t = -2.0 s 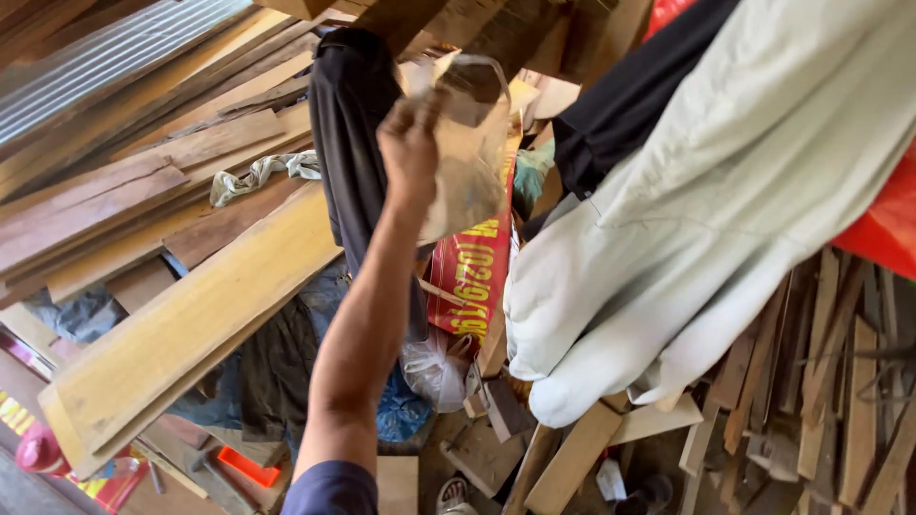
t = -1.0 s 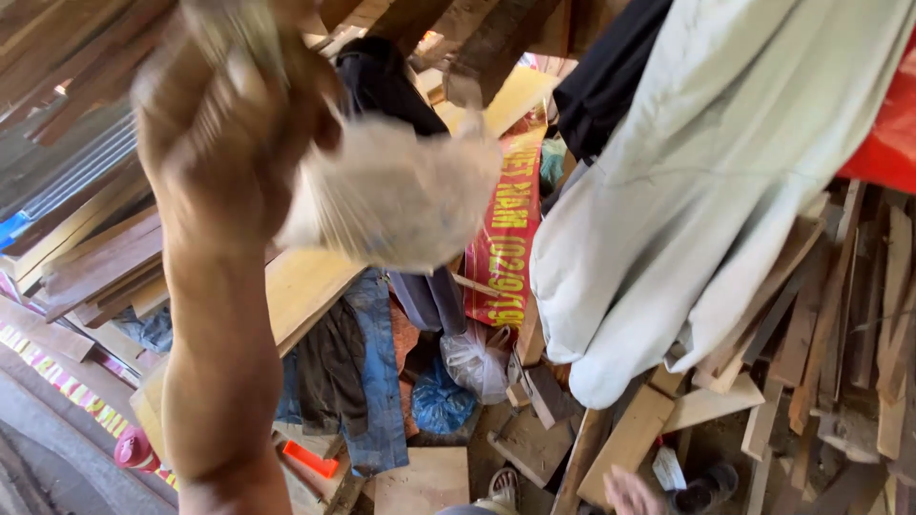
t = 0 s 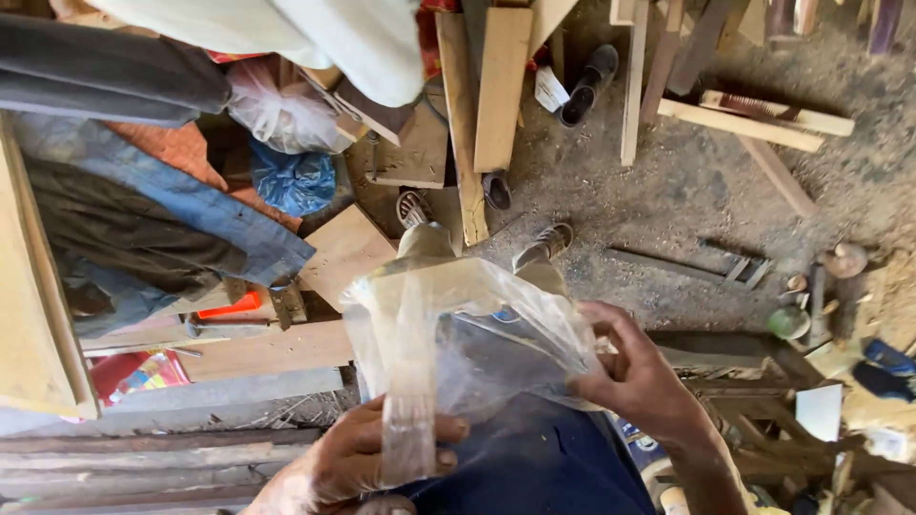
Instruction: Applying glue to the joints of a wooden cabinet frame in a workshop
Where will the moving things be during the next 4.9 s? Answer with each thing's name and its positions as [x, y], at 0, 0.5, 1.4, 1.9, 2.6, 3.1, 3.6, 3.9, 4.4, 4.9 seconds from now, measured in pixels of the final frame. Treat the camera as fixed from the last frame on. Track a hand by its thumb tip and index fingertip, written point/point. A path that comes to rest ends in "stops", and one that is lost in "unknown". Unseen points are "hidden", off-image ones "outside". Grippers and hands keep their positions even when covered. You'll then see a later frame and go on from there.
translucent plastic bag: [472, 336] [638, 355] [824, 373] [822, 350] outside outside outside outside outside outside
white and blue glue pouch: [490, 315] [832, 376] hidden hidden outside outside outside outside outside outside
left hand: [412, 514]/[456, 455] outside/[737, 487] outside outside outside outside outside outside outside outside
right hand: [575, 380]/[577, 311] outside outside outside outside outside outside outside outside outside

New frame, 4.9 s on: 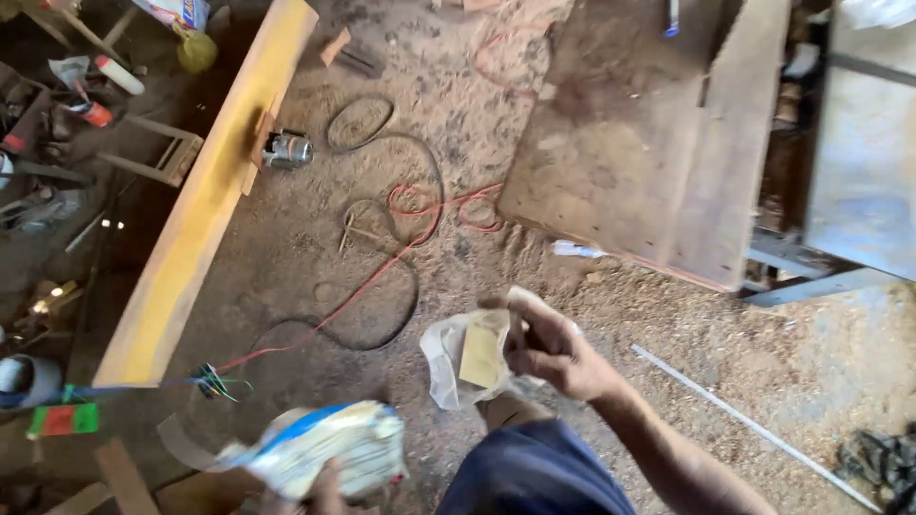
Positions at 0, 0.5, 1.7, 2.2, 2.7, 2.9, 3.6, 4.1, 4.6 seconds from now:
translucent plastic bag: [469, 358] [536, 75] outside outside [688, 9] [688, 9] hidden hidden hidden
white and blue glue pouch: [326, 448] [260, 282] hidden hidden outside outside outside outside outside
thin wire tie: [179, 443] [165, 261] hidden hidden hidden hidden outside hidden hidden
left hand: [325, 468]/[306, 465] [268, 291]/[255, 296] unknown
right hand: [507, 360]/[485, 301] outside outside outside unknown

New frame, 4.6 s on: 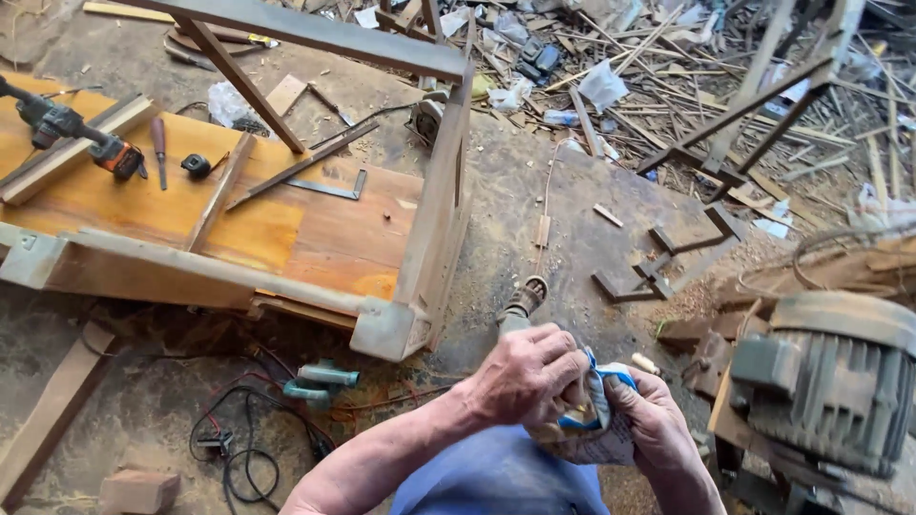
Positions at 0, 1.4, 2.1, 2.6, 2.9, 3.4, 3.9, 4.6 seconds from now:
white and blue glue pouch: [590, 412] outside outside outside outside outside outside outside
left hand: [578, 368]/[583, 368] outside outside outside outside outside outside outside
right hand: [610, 380]/[603, 394] outside/[627, 15] outside outside outside outside outside outside

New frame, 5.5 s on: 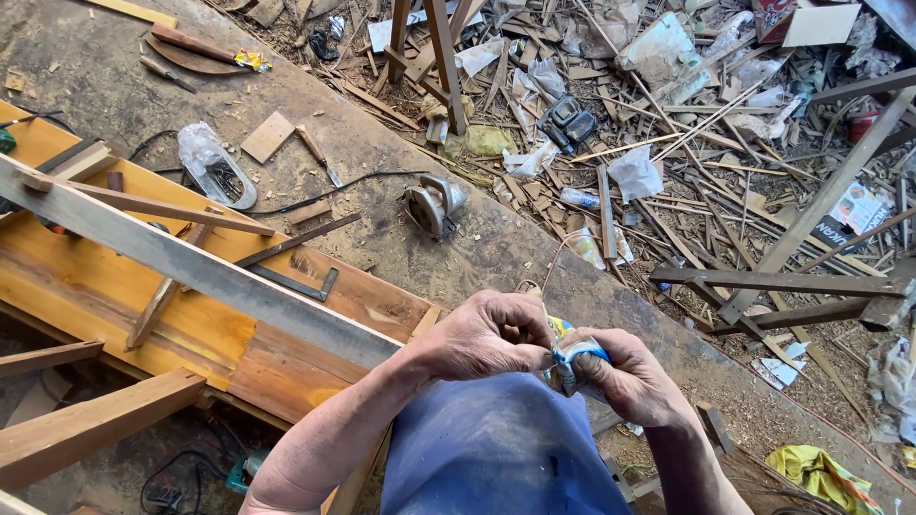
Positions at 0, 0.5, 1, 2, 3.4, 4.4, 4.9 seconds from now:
white and blue glue pouch: [572, 363] [582, 386] [581, 364] [565, 392] [511, 257] [446, 333] [455, 344]
thin wire tie: hidden hidden hidden hidden [463, 262] [436, 312] [422, 338]
left hand: [546, 358]/[547, 357] [547, 376]/[558, 377] [553, 327]/[563, 334] [572, 350]/[567, 341] [425, 250]/[429, 258] [284, 374]/[330, 385] [319, 387]/[302, 380]
right hand: [578, 356]/[562, 368] [588, 385]/[592, 402] [594, 330]/[583, 337] [575, 334]/[571, 351] [499, 267]/[519, 280] [428, 309]/[435, 327] [447, 328]/[452, 337]

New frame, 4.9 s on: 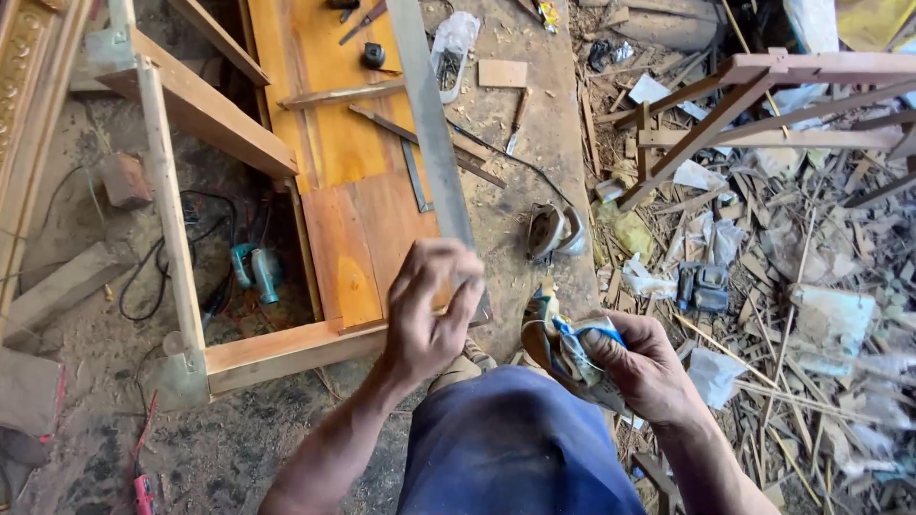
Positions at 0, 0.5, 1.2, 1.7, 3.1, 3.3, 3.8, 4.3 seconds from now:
white and blue glue pouch: [570, 355] [561, 364] [547, 359] [551, 356] [534, 351] [554, 366] [564, 362] [553, 355]
thin wire tie: [551, 326] [528, 322] [494, 317] [513, 307] hidden [395, 260] hidden hidden
left hand: [484, 284]/[485, 269] [531, 352]/[546, 336] [491, 308]/[486, 315] [484, 324]/[508, 312] [447, 295]/[448, 311] [378, 246]/[376, 256] [341, 276]/[343, 280] [534, 378]/[529, 322]
right hand: [584, 340]/[566, 348] [555, 336]/[561, 364] [555, 326]/[549, 332] [565, 320]/[560, 326] [537, 350]/[526, 357] [571, 352]/[554, 352] [583, 350]/[571, 343] [576, 309]/[559, 308]

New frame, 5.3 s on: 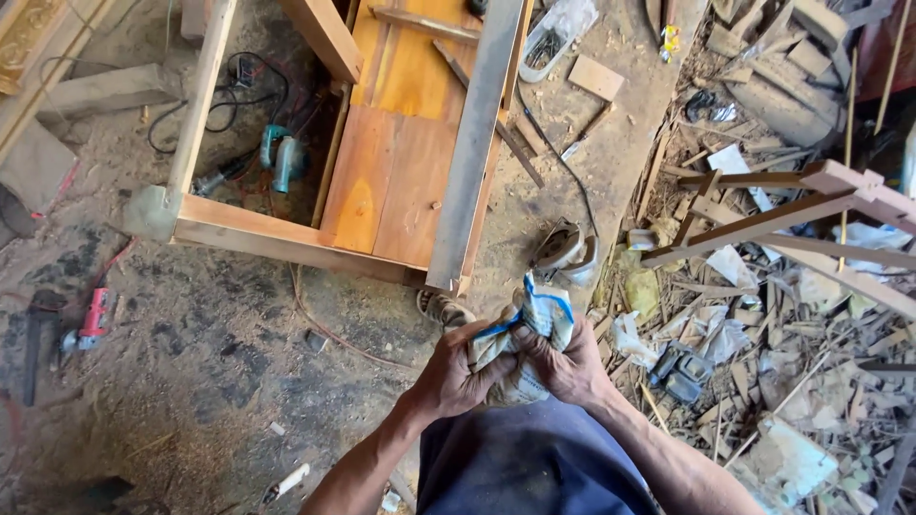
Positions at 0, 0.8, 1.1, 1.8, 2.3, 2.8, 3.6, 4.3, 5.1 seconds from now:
white and blue glue pouch: [521, 340] [489, 293] [478, 316] [490, 325] [520, 321] [537, 322] [506, 324] [504, 338] [478, 349]
left hand: [518, 358]/[517, 326] [498, 334]/[485, 298] [515, 354]/[499, 309] [479, 417]/[503, 318] [508, 379]/[504, 334] [517, 398]/[510, 321] [526, 337]/[505, 317] [496, 328]/[511, 331] [486, 375]/[476, 307]
right hand: [505, 329]/[511, 324] [521, 328]/[524, 297] [516, 358]/[504, 353] [497, 344]/[483, 296] [513, 376]/[508, 334] [527, 343]/[516, 291] [510, 365]/[500, 317] [471, 355]/[495, 327] [447, 377]/[468, 288]

